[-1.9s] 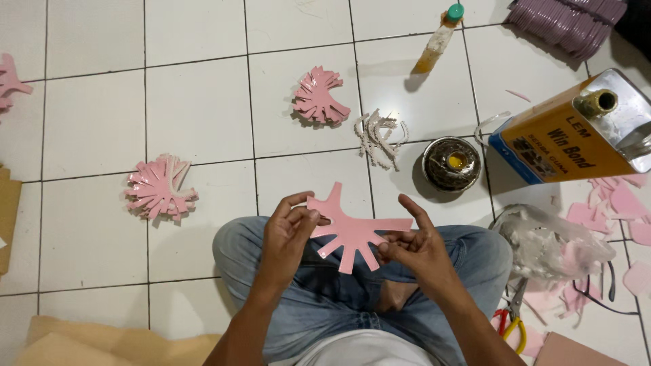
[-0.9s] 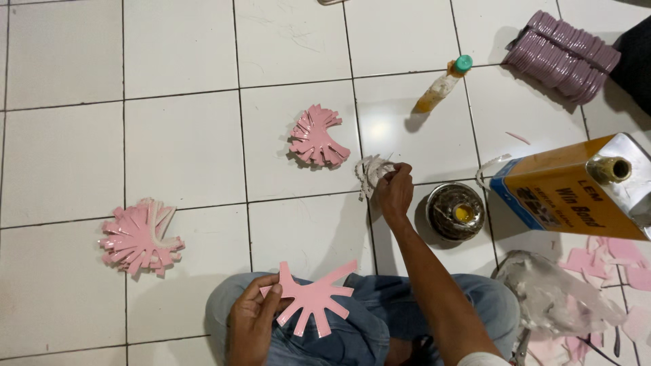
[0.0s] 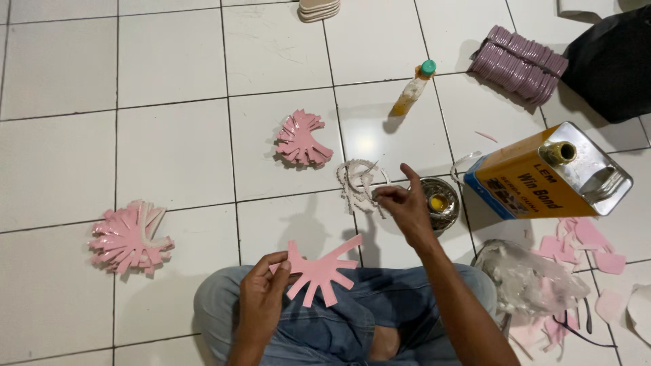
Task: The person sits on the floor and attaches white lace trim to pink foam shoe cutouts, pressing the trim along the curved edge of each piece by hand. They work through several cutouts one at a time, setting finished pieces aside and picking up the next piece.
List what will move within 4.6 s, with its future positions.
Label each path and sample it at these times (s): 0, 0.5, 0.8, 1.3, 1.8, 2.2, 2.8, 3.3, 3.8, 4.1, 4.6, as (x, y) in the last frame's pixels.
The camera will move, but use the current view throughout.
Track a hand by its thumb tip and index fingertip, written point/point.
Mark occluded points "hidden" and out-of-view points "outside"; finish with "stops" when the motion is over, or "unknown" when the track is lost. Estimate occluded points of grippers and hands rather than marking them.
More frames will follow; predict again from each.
pink foam shoe cutout: (319, 270) (341, 269) (343, 267) (345, 275) (344, 278) (344, 283) (348, 281) (358, 291) (358, 299) stops
white lace trim strip: (378, 199) (383, 236) (367, 257) (335, 265) (333, 267) (333, 271) (348, 267) (358, 278) (357, 286) stops
left hand: (288, 261)/(295, 252) (307, 261)/(313, 248) (310, 263)/(311, 243) (322, 265)/(330, 252) (330, 267)/(333, 259) (326, 264)/(333, 259) (315, 266)/(323, 261) (323, 280)/(331, 268) (334, 293)/(344, 284) (336, 293)/(343, 287) (321, 280)/(331, 273)
right hand: (378, 194)/(403, 161) (394, 245)/(410, 202) (375, 264)/(391, 219) (341, 269)/(358, 221) (339, 270)/(355, 221) (341, 276)/(356, 231) (381, 268)/(421, 232) (380, 278)/(413, 215) (381, 284)/(417, 223) (377, 285)/(410, 221) (374, 280)/(409, 220)

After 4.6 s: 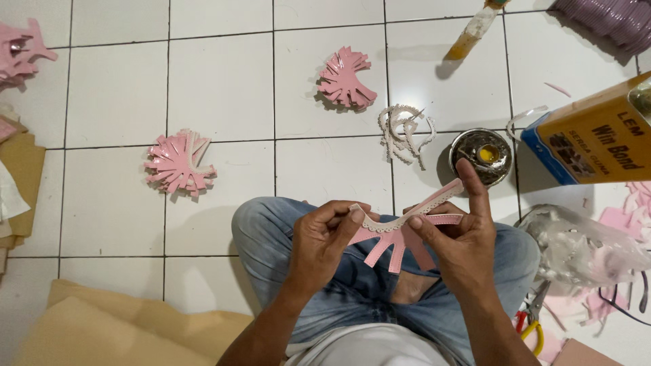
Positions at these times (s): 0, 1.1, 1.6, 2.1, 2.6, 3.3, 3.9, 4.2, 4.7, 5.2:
pink foam shoe cutout: (392, 235) (393, 238) (405, 234) (405, 233) (405, 239) (404, 247) (404, 247) (406, 247) (400, 247) (399, 247)
white lace trim strip: (395, 224) (393, 222) (402, 221) (403, 222) (406, 225) (402, 231) stops
left hand: (359, 211)/(369, 208) (373, 232)/(376, 226) (386, 232)/(386, 228) (388, 234)/(387, 228) (384, 234)/(384, 228) (381, 238)/(385, 233) (381, 240)/(384, 236) stops
right hand: (413, 220)/(461, 163) (449, 209)/(517, 162) (439, 199)/(485, 170) (443, 200)/(499, 174) (463, 204)/(515, 159) (455, 210)/(486, 162) (452, 210)/(485, 164) (452, 210)/(486, 164) (420, 232)/(454, 169) (425, 228)/(458, 170)

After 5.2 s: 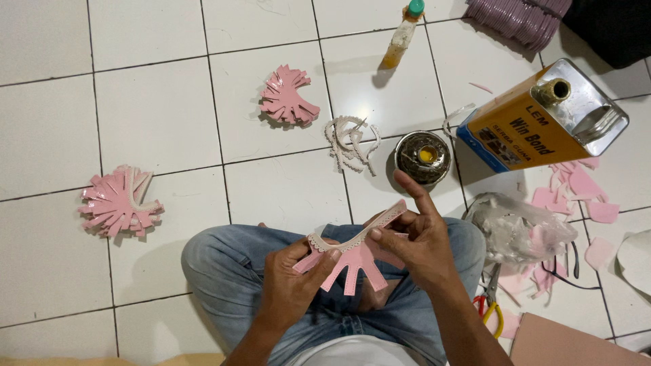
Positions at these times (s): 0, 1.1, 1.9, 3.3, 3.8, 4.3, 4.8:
pink foam shoe cutout: (351, 256) (358, 261) (355, 257) (357, 265) (357, 264) (353, 266) (355, 271)
white lace trim strip: (353, 242) (357, 247) (357, 243) (361, 253) (360, 251) (358, 248) (361, 253)
left hand: (336, 252)/(338, 249) (336, 256)/(339, 254) (343, 252)/(346, 249) (323, 256)/(325, 233) (345, 261)/(347, 257) (346, 256)/(347, 255) (345, 260)/(345, 261)
right hand: (373, 233)/(397, 174) (399, 215)/(425, 167) (368, 241)/(393, 184) (374, 249)/(401, 190) (369, 256)/(397, 191) (362, 252)/(396, 189) (374, 247)/(403, 188)

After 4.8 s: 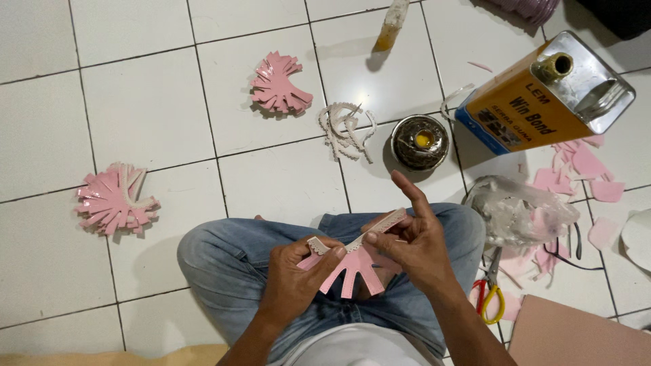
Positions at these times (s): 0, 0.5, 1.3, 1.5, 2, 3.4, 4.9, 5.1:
pink foam shoe cutout: (352, 260) (355, 264) (337, 256) (340, 256) (339, 255) (340, 250) (321, 236) (319, 232)
white lace trim strip: (357, 242) (358, 247) (342, 242) (340, 237) (338, 232) (349, 229) (330, 227) (329, 224)
left hand: (341, 250)/(341, 251) (340, 253)/(341, 254) (330, 237)/(331, 237) (334, 237)/(331, 237) (329, 233)/(330, 239) (334, 240)/(315, 197) (306, 226)/(282, 182) (305, 225)/(282, 186)
right hand: (371, 236)/(400, 175) (397, 216)/(423, 166) (359, 247)/(378, 181) (351, 245)/(372, 179) (342, 240)/(360, 179) (353, 242)/(368, 180) (380, 257)/(401, 209) (382, 252)/(405, 203)

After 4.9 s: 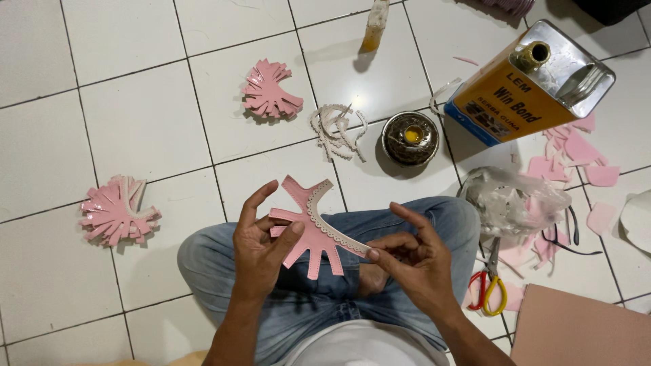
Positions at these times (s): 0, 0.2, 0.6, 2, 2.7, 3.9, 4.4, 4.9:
pink foam shoe cutout: (315, 235) (313, 232) (330, 244) (342, 254) (352, 241) (359, 249) (359, 255) (347, 229)
white lace trim strip: (323, 226) (322, 223) (334, 231) (342, 242) (352, 229) (353, 238) (357, 243) (342, 220)
left hand: (300, 225)/(274, 185) (298, 225)/(275, 189) (300, 232)/(309, 222) (322, 237)/(329, 238) (326, 233)/(335, 232) (331, 244)/(337, 244) (332, 247)/(338, 246) (324, 227)/(336, 221)
right hand: (374, 253)/(393, 204) (376, 248)/(397, 198) (386, 220)/(403, 177) (382, 218)/(399, 173) (364, 222)/(384, 170) (383, 203)/(398, 158) (387, 201)/(395, 162) (346, 238)/(389, 182)

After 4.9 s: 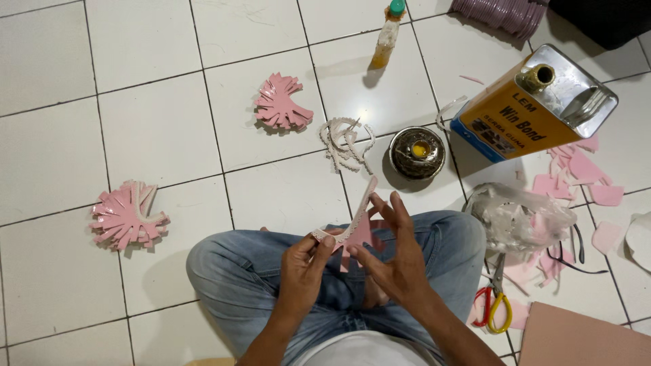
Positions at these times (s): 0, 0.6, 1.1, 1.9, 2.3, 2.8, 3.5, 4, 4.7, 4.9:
pink foam shoe cutout: (354, 240) (355, 261) (358, 258) (352, 252) (336, 234) (324, 244) (170, 244) (126, 217) stops
white lace trim strip: (349, 231) (363, 249) (366, 251) (350, 239) (337, 221) (327, 232) (174, 233) (139, 209) stops
left hand: (331, 238)/(342, 232) (336, 253)/(330, 227) (335, 247)/(336, 237) (314, 233)/(330, 237) (321, 243)/(323, 229) (298, 247)/(302, 235) (131, 241)/(133, 237) (140, 200)/(145, 189) (317, 229)/(340, 215) (322, 234)/(333, 214)
right hand: (352, 249)/(397, 195) (350, 262)/(382, 195) (355, 262)/(389, 195) (382, 237)/(403, 189) (363, 232)/(386, 189) (363, 215)/(375, 180) (369, 197)/(375, 167) (363, 187)/(373, 158) (324, 303)/(330, 224) (318, 308)/(323, 234)

